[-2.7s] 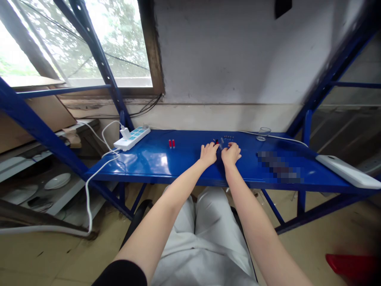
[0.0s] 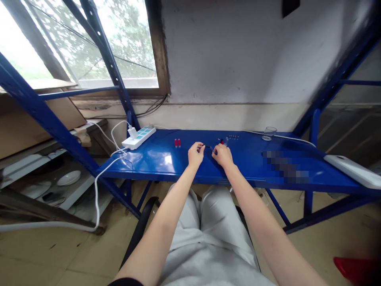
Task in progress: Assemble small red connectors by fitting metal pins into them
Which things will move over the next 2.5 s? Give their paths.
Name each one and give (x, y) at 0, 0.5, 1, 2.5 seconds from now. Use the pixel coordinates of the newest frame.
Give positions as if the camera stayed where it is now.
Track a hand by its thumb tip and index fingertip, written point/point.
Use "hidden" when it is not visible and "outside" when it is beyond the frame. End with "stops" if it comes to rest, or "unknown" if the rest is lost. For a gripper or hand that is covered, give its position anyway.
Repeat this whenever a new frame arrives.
left hand: (204, 146)/(204, 146) (205, 147)/(206, 146) (207, 149)/(207, 147) (206, 139)/(207, 139)

